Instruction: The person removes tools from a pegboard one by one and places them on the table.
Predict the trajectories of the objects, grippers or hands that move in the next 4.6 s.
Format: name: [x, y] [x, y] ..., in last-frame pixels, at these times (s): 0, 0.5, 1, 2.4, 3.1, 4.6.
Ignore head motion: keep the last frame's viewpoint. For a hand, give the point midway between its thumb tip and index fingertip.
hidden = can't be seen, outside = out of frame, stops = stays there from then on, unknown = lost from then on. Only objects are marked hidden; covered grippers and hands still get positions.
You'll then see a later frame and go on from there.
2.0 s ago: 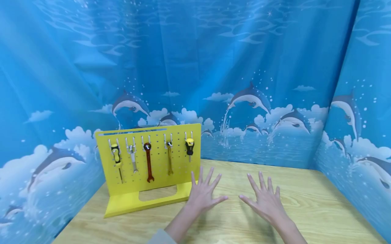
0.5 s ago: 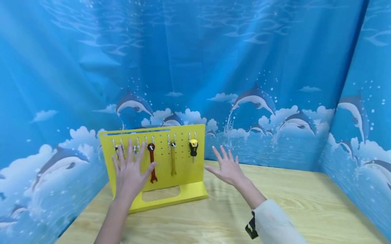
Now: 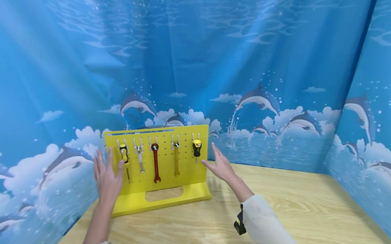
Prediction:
yellow pegboard stand: [162, 168] [162, 168] [161, 169] [168, 173] [174, 176] [178, 177]
left hand: [115, 154] [110, 156] [113, 157] [121, 157] [127, 157] [131, 157]
right hand: [207, 152] [204, 150] [205, 152] [216, 162] [223, 166] [227, 168]

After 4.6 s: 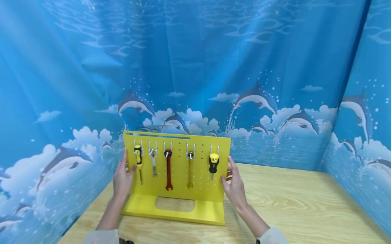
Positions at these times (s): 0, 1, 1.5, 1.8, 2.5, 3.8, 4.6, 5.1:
long yellow and black screwdriver: [140, 163] [140, 163] [140, 163] [134, 163] [133, 167] [140, 173] [180, 182] [199, 187]
left hand: [129, 157] [133, 157] [137, 154] [137, 153] [135, 155] [143, 155] [176, 163] [196, 169]
right hand: [225, 167] [171, 175] [143, 181] [143, 184] [142, 189] [150, 195] [179, 206] [197, 213]

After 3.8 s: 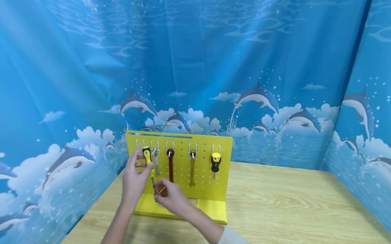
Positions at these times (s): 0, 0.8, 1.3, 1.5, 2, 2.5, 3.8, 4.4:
long yellow and black screwdriver: [150, 169] [181, 177] [199, 183] [206, 185] [221, 188] [234, 194] [245, 204] [244, 207]
left hand: [146, 155] [178, 162] [198, 168] [206, 171] [221, 174] [234, 179] [243, 189] [243, 194]
right hand: [153, 194] [182, 204] [200, 211] [206, 214] [220, 218] [233, 221] [244, 228] [246, 228]

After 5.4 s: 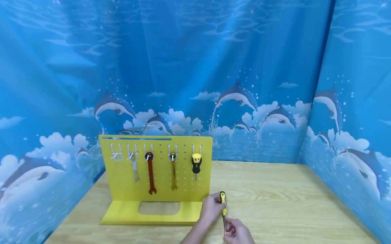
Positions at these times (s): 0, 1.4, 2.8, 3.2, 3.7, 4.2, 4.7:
left hand: [223, 199] [223, 203] [208, 197] [188, 191] [155, 179] [132, 167] [132, 166]
right hand: [226, 229] [225, 228] [221, 205] [198, 199] [170, 190] [147, 182] [140, 181]

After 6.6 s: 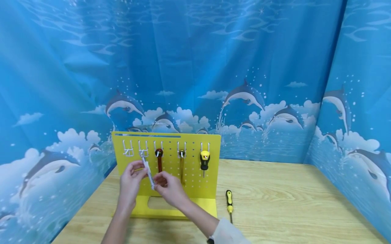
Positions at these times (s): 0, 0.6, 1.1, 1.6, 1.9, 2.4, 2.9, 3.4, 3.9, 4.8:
silver wrench: [149, 174] [167, 176] [184, 181] [200, 187] [208, 190] [220, 194] [230, 197] [237, 200] [239, 206] [239, 209]
left hand: [145, 166] [164, 168] [183, 174] [199, 180] [207, 183] [219, 188] [229, 190] [235, 193] stops
right hand: [152, 184] [169, 189] [185, 195] [200, 202] [209, 205] [220, 210] [229, 211] [237, 213] [240, 218] [240, 221]

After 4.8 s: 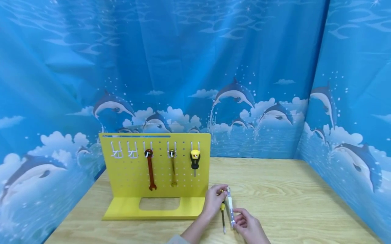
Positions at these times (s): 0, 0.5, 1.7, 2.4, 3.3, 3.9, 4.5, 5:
left hand: [227, 190] [229, 192] [229, 197] [229, 200] [229, 200] [229, 200] [229, 198] [230, 196]
right hand: [232, 219] [232, 220] [232, 221] [233, 220] [232, 219] [232, 219] [233, 217] [237, 209]

